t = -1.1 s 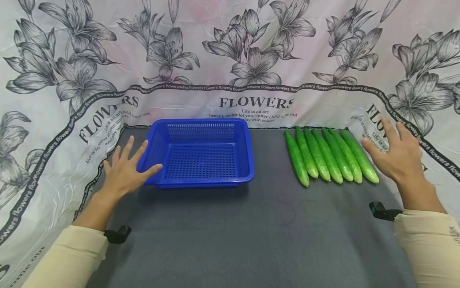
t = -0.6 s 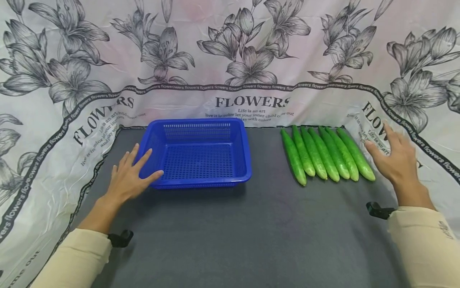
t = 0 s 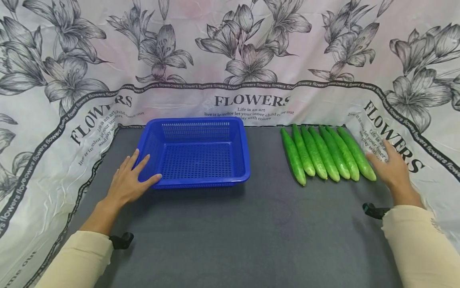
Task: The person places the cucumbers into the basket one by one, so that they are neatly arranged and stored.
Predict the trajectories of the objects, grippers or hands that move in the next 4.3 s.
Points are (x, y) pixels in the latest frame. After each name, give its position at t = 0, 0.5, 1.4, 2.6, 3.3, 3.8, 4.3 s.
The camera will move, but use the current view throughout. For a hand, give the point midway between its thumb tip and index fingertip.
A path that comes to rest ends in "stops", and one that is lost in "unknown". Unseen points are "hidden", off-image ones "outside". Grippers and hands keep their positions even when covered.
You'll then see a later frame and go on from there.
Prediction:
long green cucumber: (357, 154) (357, 154) (353, 149) (361, 146) (357, 146) (343, 150) (326, 150)
right hand: (379, 145) (374, 151) (365, 155) (375, 156) (373, 158) (361, 161) (348, 159)

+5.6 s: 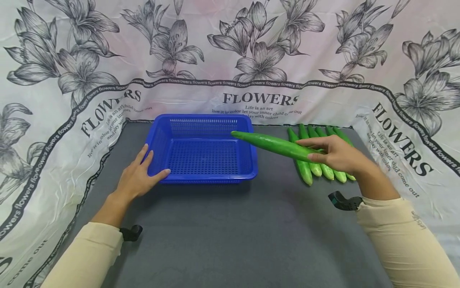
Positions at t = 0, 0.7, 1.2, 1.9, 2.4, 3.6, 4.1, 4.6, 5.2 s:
long green cucumber: (279, 146) (247, 147) (229, 144) (212, 147) (207, 155) (205, 173) stops
right hand: (304, 150) (273, 146) (254, 142) (230, 144) (224, 151) (221, 169) (219, 159) (226, 149) (244, 145)

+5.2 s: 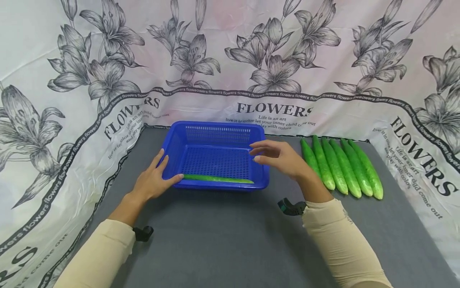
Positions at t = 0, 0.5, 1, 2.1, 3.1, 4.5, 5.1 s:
right hand: (257, 153) (278, 165) (300, 176) (346, 173) (378, 173) (376, 166) (375, 167)

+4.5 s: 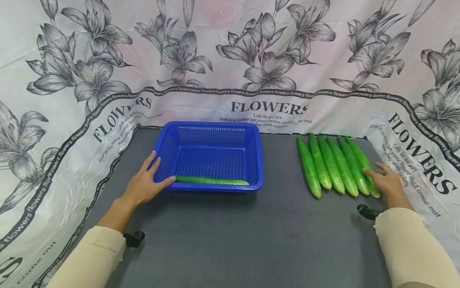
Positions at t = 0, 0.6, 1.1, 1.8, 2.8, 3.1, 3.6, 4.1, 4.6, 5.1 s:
long green cucumber: (365, 166) (365, 165) (367, 168) (375, 168) (384, 153) (375, 153) (363, 156) (340, 156) (314, 156) (284, 161)
right hand: (374, 164) (373, 165) (377, 171) (386, 175) (391, 169) (384, 169) (374, 172) (354, 173) (332, 173) (306, 173)

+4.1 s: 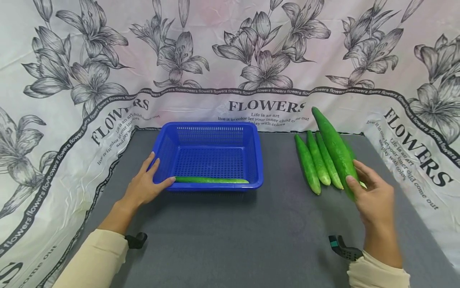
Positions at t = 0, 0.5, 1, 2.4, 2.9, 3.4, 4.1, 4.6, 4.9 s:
long green cucumber: (338, 152) (312, 153) (284, 159) (215, 161) (204, 155) (207, 152) (209, 165) (209, 174) (211, 173)
right hand: (352, 169) (330, 169) (304, 170) (242, 161) (229, 153) (225, 149) (223, 161) (223, 168) (223, 166)

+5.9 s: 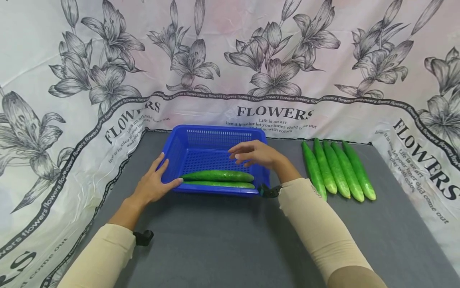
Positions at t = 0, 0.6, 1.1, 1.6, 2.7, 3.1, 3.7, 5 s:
right hand: (236, 154) (249, 159) (263, 168) (277, 169) (320, 170) (334, 168) (360, 163) (375, 166)

